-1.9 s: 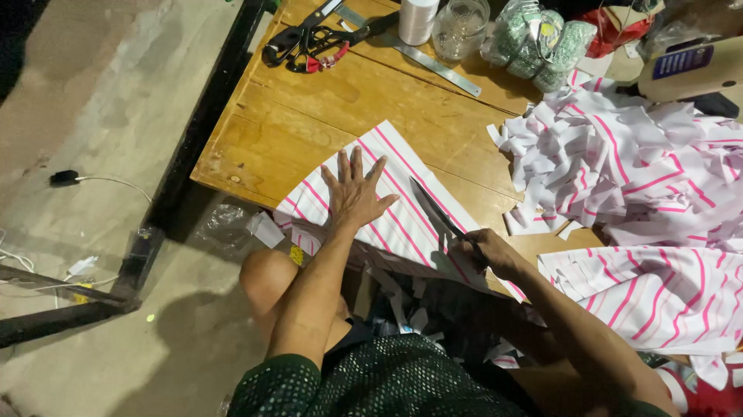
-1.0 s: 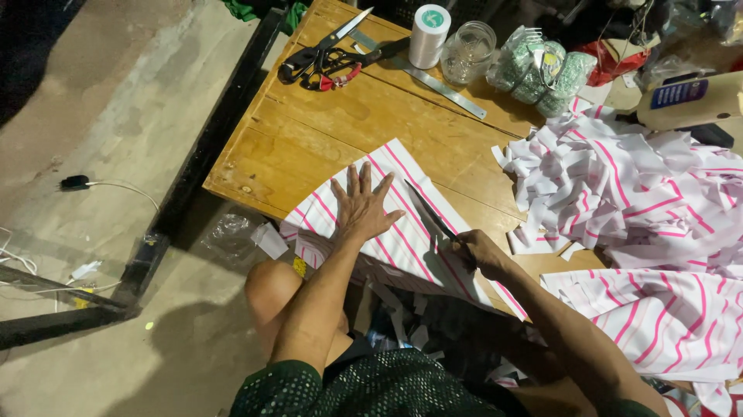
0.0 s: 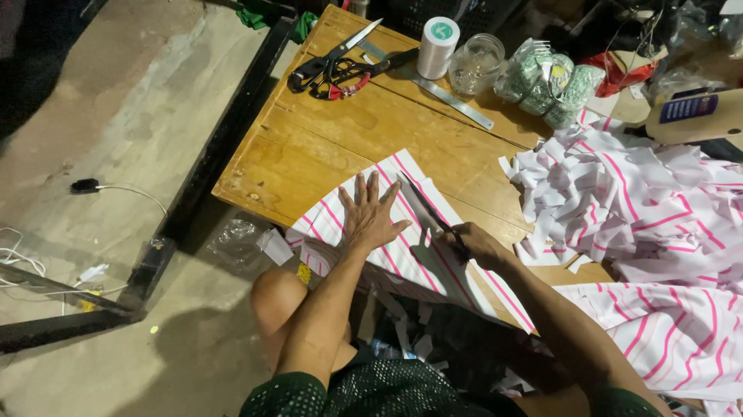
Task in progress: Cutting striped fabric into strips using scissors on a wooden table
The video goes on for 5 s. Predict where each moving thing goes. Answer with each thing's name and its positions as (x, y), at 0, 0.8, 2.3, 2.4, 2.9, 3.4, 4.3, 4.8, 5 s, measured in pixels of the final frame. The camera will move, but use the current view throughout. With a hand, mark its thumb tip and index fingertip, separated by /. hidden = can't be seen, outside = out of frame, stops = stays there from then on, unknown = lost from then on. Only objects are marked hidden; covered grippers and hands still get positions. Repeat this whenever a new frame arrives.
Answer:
black tailor's scissors: (442, 222) (437, 216) (424, 197) (423, 194) (418, 192) (401, 208) (399, 200) stops
pink-striped fabric strip: hidden hidden (468, 246) (468, 246) (468, 246) (468, 246) (456, 240) (517, 205) (606, 176)
left hand: (408, 223)/(397, 184) (408, 224)/(396, 184) (401, 227)/(395, 186) (400, 227)/(395, 187) (401, 226)/(395, 186) (406, 214)/(387, 179) (450, 221)/(440, 199) (532, 198)/(528, 196) (654, 160)/(651, 159)
right hand: (434, 240)/(448, 249) (430, 231)/(444, 240) (417, 207)/(432, 218) (413, 203)/(428, 215) (416, 204)/(427, 214) (423, 241)/(422, 232) (412, 240)/(417, 228) (426, 233)/(416, 225) (438, 232)/(440, 222)

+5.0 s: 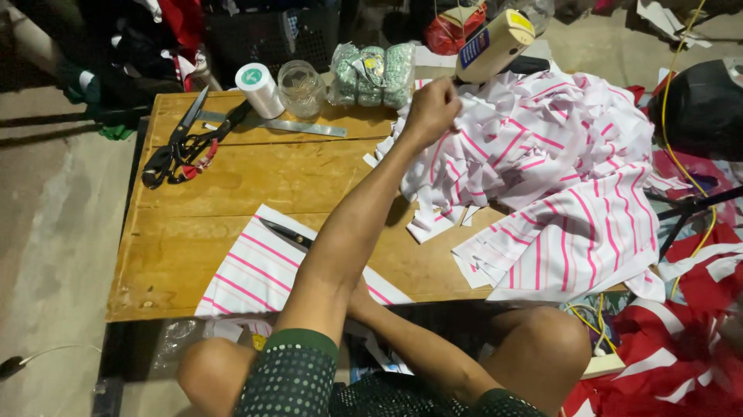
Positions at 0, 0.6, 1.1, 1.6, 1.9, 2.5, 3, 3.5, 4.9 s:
black tailor's scissors: (297, 239) (303, 236) (298, 223) (285, 183) (344, 200) (443, 256) (474, 290) (466, 280) (444, 277)
pink-striped white fabric panel: (279, 266) (285, 273) (280, 272) (266, 255) (267, 248) (275, 248) (276, 249) (273, 255) (273, 255)
pink-striped fabric strip: (443, 133) (475, 136) stops
left hand: (460, 106)/(459, 106) (288, 234)/(271, 226) (270, 247)/(239, 233) (254, 220)/(223, 208) (253, 214)/(222, 203) (300, 238)/(263, 223) (309, 240)/(277, 226) (312, 239)/(278, 225) (325, 243)/(302, 237)
right hand: (353, 244)/(345, 236) (324, 267)/(321, 247) (321, 248)/(315, 230) (312, 208)/(303, 190) (349, 216)/(352, 205) (463, 277)/(467, 278) (494, 314)/(508, 312) (480, 299)/(494, 299) (453, 296)/(468, 299)

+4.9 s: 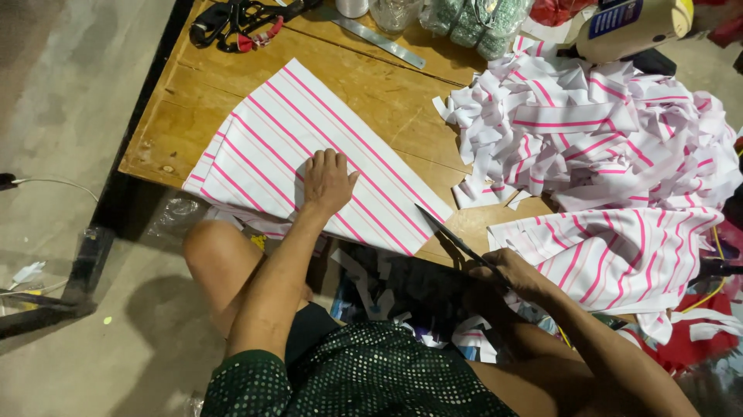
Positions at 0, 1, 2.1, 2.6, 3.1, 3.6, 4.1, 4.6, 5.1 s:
black tailor's scissors: (468, 251) (442, 225) (430, 217) (422, 206) (415, 197) (404, 188) (393, 175) (375, 158) (370, 151)
left hand: (362, 176)/(341, 161) (394, 213)/(347, 162) (395, 215)/(350, 164) (395, 216)/(352, 163) (393, 216)/(357, 163) (386, 215)/(360, 164) (384, 217)/(360, 167) (388, 216)/(359, 166) (388, 216)/(360, 181)
right hand: (471, 272)/(483, 280) (443, 252)/(460, 260) (430, 238)/(446, 243) (423, 225)/(440, 232) (417, 214)/(432, 221) (401, 206)/(418, 213) (393, 193)/(407, 200) (375, 177)/(391, 184) (367, 166)/(385, 175)

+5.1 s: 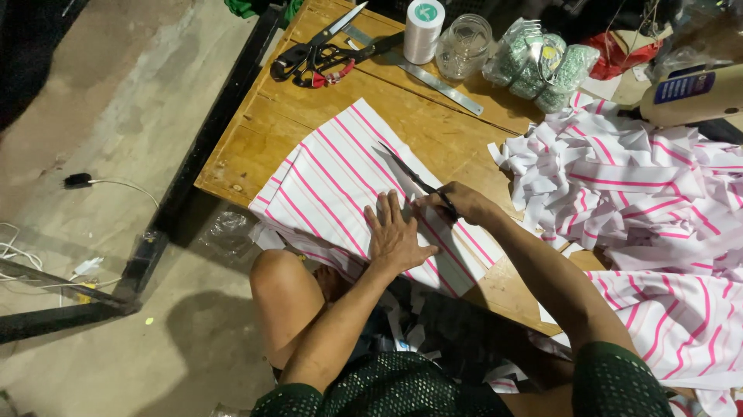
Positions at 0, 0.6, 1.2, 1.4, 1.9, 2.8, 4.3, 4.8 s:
black tailor's scissors: (425, 186) (432, 198) (458, 216) (469, 235) (453, 274) (429, 238) (419, 219) (414, 212)
pink-striped white fabric panel: (367, 199) (363, 201) (372, 223) (377, 230) (367, 228) stops
left hand: (440, 252)/(414, 215) (428, 253)/(416, 204) (387, 205)/(368, 174) (388, 210)/(365, 171) (396, 216)/(375, 173) (394, 219)/(376, 174) stops
right hand: (421, 201)/(437, 211) (444, 229)/(449, 231) (449, 242)/(466, 237) (457, 262)/(476, 257) (442, 304)/(459, 314) (420, 255)/(435, 269) (409, 233)/(423, 246) (402, 228)/(418, 239)

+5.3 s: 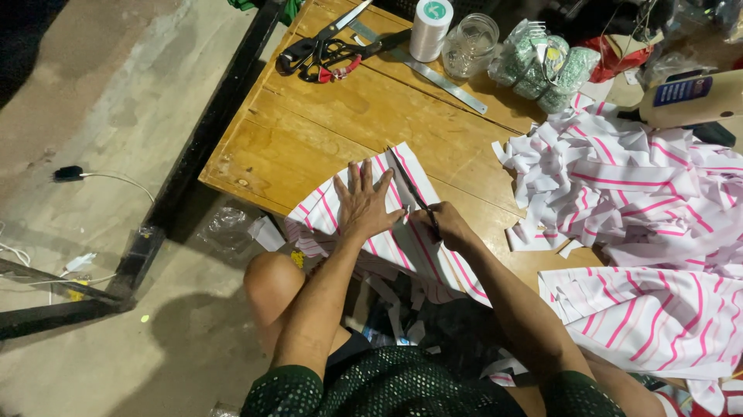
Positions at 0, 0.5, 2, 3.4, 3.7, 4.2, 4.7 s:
black tailor's scissors: (419, 199) (422, 197) (389, 196) (413, 182) (401, 165) (420, 164) (470, 224)
pink-striped white fabric panel: (381, 226) (381, 226) (381, 226) (382, 153) (370, 137) (368, 154) (369, 156)
pink-striped fabric strip: (439, 214) (439, 214) (692, 177) (650, 146) stops
left hand: (404, 214)/(390, 172) (391, 187)/(376, 155) (681, 137)/(676, 118) (373, 118)/(356, 93) (367, 103)/(354, 78) (398, 189)/(386, 157) (442, 227)/(420, 187)
right hand: (407, 215)/(422, 227) (423, 227)/(423, 228) (401, 222)/(404, 230) (423, 199)/(432, 198) (413, 183)/(423, 179) (423, 185)/(430, 183) (467, 255)/(474, 261)

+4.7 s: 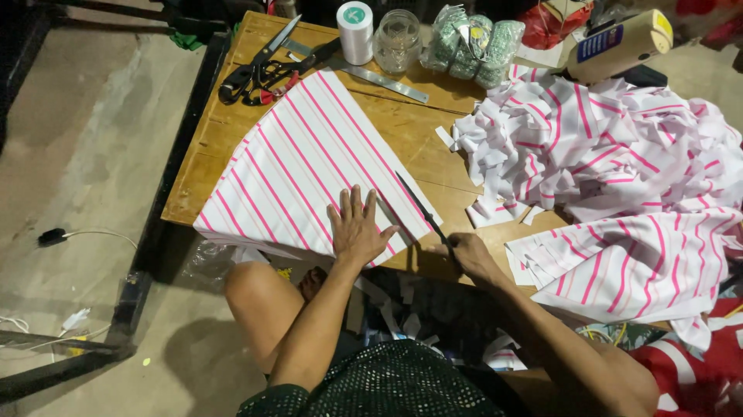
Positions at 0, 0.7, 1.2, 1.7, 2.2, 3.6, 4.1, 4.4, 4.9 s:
black tailor's scissors: (430, 218) (452, 270) (451, 263) (451, 265) (443, 257) (425, 240) (417, 230) (418, 224) (405, 209)
left hand: (398, 227)/(372, 192) (399, 231)/(372, 193) (401, 231)/(372, 193) (402, 232)/(372, 192) (405, 240)/(374, 196) (409, 255)/(380, 207) (406, 256)/(380, 208) (399, 257)/(380, 208) (398, 258)/(380, 209)
right hand: (432, 249)/(442, 253) (442, 295)/(455, 303) (451, 293)/(464, 301) (453, 294)/(465, 302) (436, 285)/(447, 291) (410, 263)/(425, 274) (412, 250)/(425, 259) (412, 239)/(423, 247) (402, 226)/(414, 234)

